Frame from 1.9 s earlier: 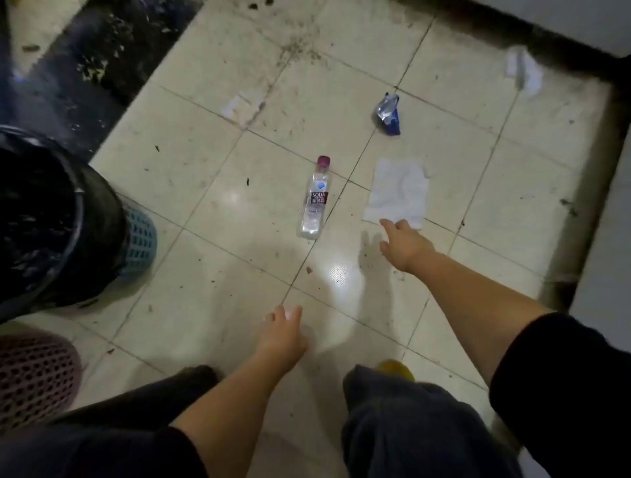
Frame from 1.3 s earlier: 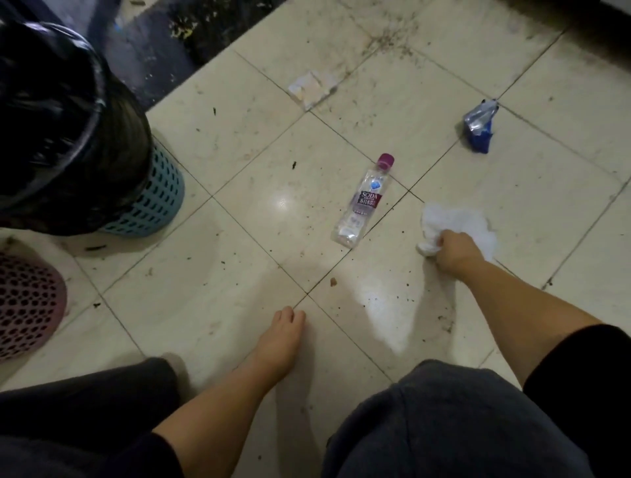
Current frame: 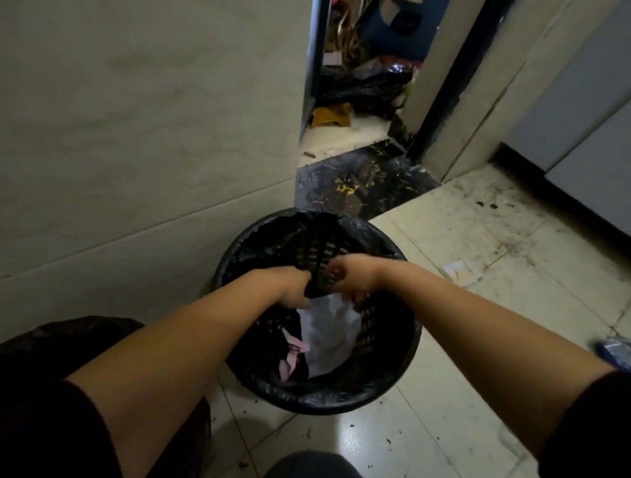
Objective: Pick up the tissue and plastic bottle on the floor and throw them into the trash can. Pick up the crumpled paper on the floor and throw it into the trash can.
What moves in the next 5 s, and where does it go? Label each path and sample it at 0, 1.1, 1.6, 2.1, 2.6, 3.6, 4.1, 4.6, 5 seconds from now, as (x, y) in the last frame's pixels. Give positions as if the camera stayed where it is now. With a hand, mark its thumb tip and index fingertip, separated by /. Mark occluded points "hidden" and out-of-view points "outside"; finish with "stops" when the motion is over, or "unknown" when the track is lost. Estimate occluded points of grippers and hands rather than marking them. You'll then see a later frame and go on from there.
clear soda bottle with purple cap: (487, 385) (487, 385) (484, 341) (337, 242) (75, 377) (138, 448) hidden hidden hidden
blue and silver wrapper: (615, 353) (607, 349) (571, 305) (435, 195) (286, 330) stops
left hand: (310, 303)/(303, 289) (551, 410)/(528, 362) (537, 370)/(522, 321) (415, 240)/(366, 161) (112, 383)/outside (143, 410)/(124, 411) (398, 217)/(386, 207) (482, 282)/(468, 265) (469, 286)/(458, 276)
right hand: (335, 289)/(326, 279) (605, 365)/(611, 341) (587, 322)/(585, 304) (446, 227)/(450, 187) (281, 334)/(278, 308) (147, 426)/(158, 399) (451, 213)/(443, 211) (534, 307)/(524, 302) (535, 319)/(522, 311)

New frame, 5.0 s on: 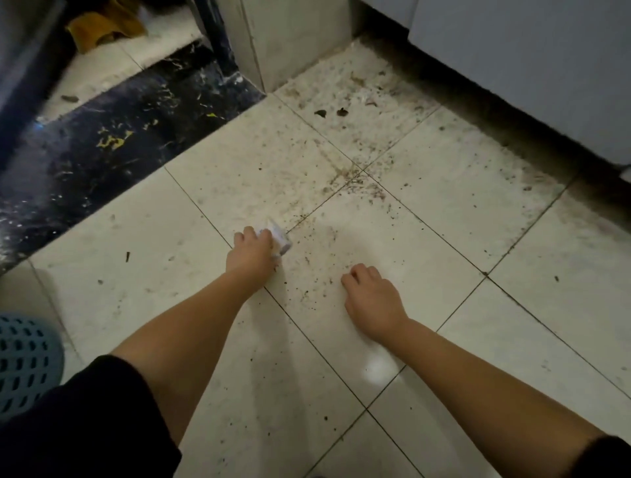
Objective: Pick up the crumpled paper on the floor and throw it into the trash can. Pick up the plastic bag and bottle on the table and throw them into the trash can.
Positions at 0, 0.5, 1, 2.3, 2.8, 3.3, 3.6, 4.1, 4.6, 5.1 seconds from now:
small stained paper scrap: (277, 239) (414, 236) (597, 323) (76, 203) outside outside outside hidden hidden hidden
folded white paper: outside outside outside (196, 130) outside outside stops
left hand: (274, 254)/(264, 241) (405, 234)/(405, 236) (587, 317)/(587, 311) (67, 226)/(72, 230) outside outside outside unknown
right hand: (356, 289)/(348, 276) (482, 292)/(473, 270) outside (158, 194)/(110, 126) outside outside outside unknown

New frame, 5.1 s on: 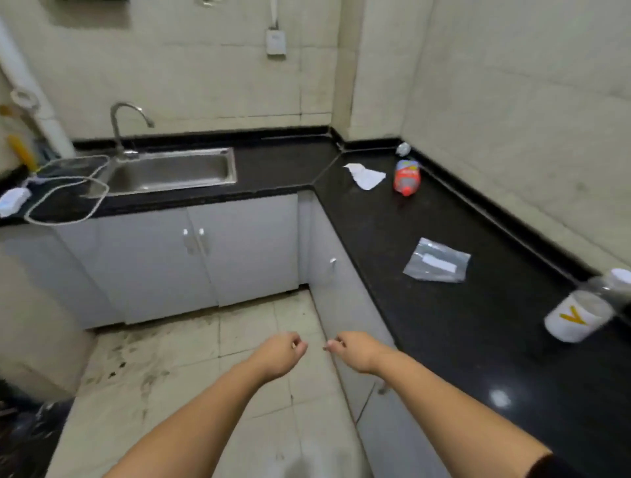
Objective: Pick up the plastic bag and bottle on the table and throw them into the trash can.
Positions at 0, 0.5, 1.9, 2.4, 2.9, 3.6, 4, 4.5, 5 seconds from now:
clear plastic bag: (437, 262) (437, 262) (273, 294) outside outside outside outside stops
clear bottle with white and yellow label: (588, 307) (588, 307) (323, 253) outside outside outside outside outside hidden
left hand: (306, 340)/(301, 351) (430, 282)/(427, 276) (258, 309)/(261, 312) outside outside outside outside outside outside
right hand: (328, 341)/(338, 350) (517, 270)/(515, 277) (334, 238)/(335, 229) outside/(31, 456) outside outside outside outside outside

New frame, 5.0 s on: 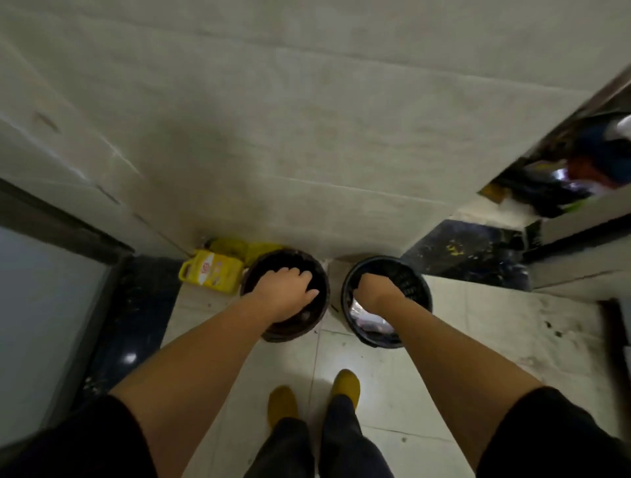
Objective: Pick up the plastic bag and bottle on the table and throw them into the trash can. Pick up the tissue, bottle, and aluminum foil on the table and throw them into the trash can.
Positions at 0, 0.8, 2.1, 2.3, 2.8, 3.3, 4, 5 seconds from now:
left hand: (315, 287)/(305, 277) outside unknown
right hand: (359, 291)/(359, 298) outside unknown

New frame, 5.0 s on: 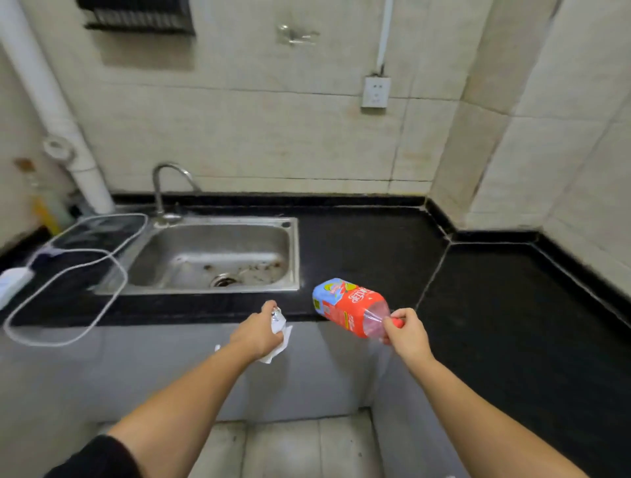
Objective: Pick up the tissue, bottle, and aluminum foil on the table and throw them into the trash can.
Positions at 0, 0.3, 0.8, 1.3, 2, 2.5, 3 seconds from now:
white tissue sheet: (277, 342) outside hidden hidden hidden hidden outside
red and blue labelled bottle: (354, 309) (182, 428) outside hidden hidden hidden hidden
aluminum foil ball: (277, 317) outside hidden hidden hidden hidden outside
left hand: (279, 330)/(275, 309) outside unknown
right hand: (388, 325)/(390, 322) (229, 437)/(229, 432) outside unknown

